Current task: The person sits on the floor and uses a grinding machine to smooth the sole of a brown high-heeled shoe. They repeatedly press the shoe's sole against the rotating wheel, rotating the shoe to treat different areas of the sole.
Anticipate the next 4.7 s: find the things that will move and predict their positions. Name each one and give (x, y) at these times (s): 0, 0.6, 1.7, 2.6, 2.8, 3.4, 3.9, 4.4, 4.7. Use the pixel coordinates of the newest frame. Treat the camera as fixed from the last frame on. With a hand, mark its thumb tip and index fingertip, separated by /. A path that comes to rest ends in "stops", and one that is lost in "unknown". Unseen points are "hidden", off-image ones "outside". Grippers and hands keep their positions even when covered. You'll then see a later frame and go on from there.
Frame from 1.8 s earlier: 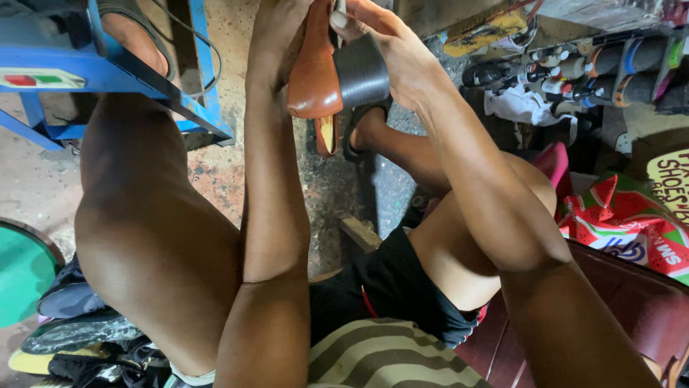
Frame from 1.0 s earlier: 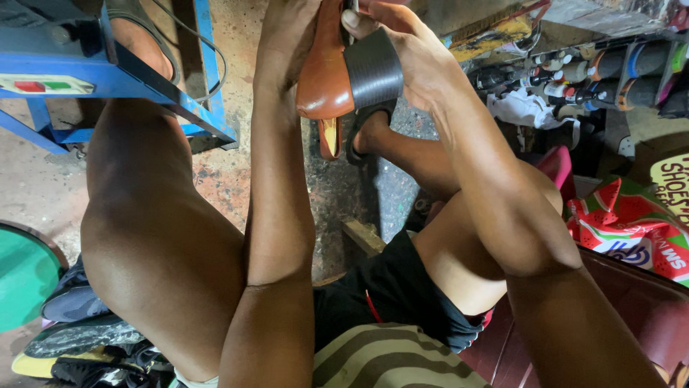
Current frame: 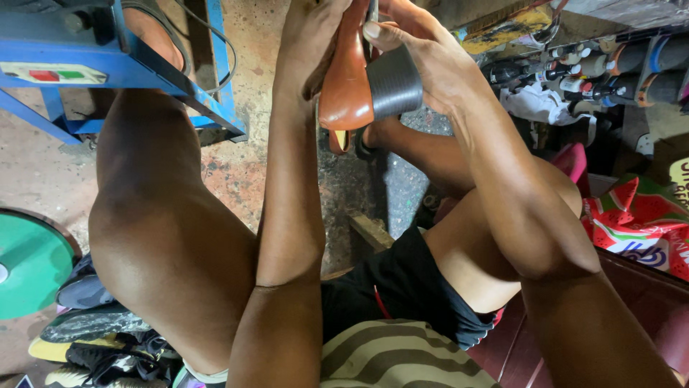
brown high-heeled shoe: (355, 60) (353, 59) (361, 67) (360, 82) (374, 92) (431, 183) (442, 185) (431, 172) (431, 171)
right hand: (382, 26)/(372, 6) (374, 27)/(358, 8) (377, 41)/(360, 4) (396, 73)/(417, 54) (409, 83)/(427, 70) (499, 146)/(495, 134) (522, 156)/(519, 137) (508, 149)/(504, 132) (510, 142)/(512, 123)

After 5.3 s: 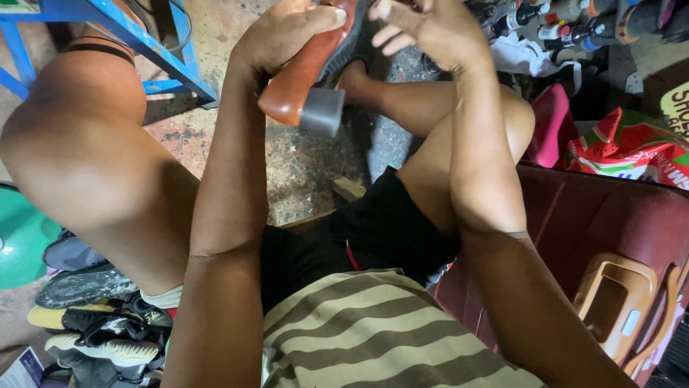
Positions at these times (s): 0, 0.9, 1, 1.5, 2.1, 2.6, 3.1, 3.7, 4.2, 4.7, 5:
brown high-heeled shoe: (321, 59) (315, 37) (307, 25) outside outside outside outside outside outside outside outside
left hand: (338, 19)/(344, 9) outside outside outside outside outside outside outside outside outside outside
right hand: (385, 6)/(378, 7) outside outside outside outside outside outside outside outside outside outside

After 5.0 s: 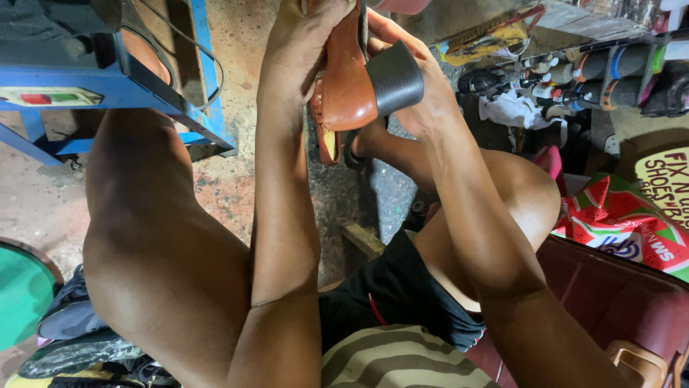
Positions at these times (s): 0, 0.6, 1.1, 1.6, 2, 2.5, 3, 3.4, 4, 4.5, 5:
brown high-heeled shoe: (353, 63) (353, 59) (355, 62) (344, 74) (333, 72) (332, 77) (344, 68) (350, 74) (347, 61) (347, 56) (351, 52)
left hand: outside outside outside/(358, 2) (342, 23)/outside (319, 34)/(349, 19) (321, 48)/(349, 35) (343, 4)/outside (351, 4)/outside outside outside outside
right hand: (379, 45)/(359, 9) (385, 40)/(363, 11) (382, 43)/(365, 7) (373, 57)/(359, 21) (355, 75)/(367, 32) (362, 67)/(370, 40) (397, 59)/(366, 19) (377, 33)/(367, 2) (374, 27)/(355, 7) (381, 35)/(369, 9) (392, 33)/(381, 6)

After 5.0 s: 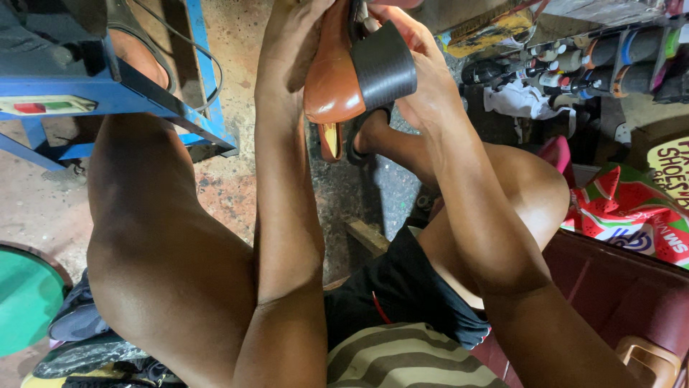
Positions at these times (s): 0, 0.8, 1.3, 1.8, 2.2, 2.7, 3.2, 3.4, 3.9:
brown high-heeled shoe: (344, 54) (346, 66) (348, 70) (346, 76) (346, 73) (352, 78) (347, 85) (341, 91) (430, 107)
left hand: outside outside (345, 1)/outside (349, 8)/outside (345, 1)/outside (351, 6)/outside (352, 30)/outside (350, 53)/outside (420, 98)/(429, 42)
right hand: (386, 32)/(374, 4) (374, 36)/(361, 4) (375, 41)/(361, 8) (365, 38)/(351, 15) (363, 34)/(351, 11) (367, 40)/(356, 13) (364, 64)/(362, 26) (375, 75)/(373, 47) (485, 40)/(454, 40)

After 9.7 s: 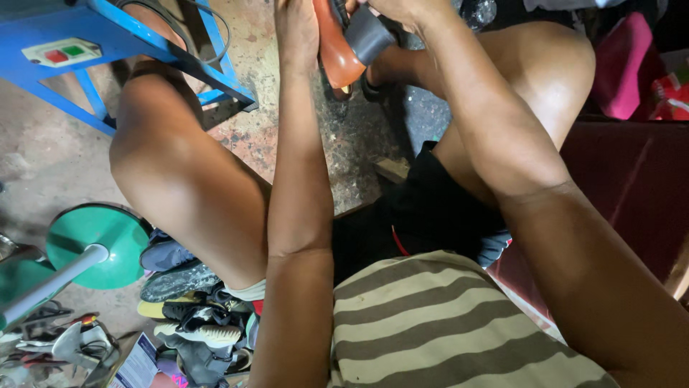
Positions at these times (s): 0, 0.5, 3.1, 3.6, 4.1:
brown high-heeled shoe: (341, 30) (336, 20) outside outside (332, 3)
right hand: outside/(350, 8) outside outside outside outside

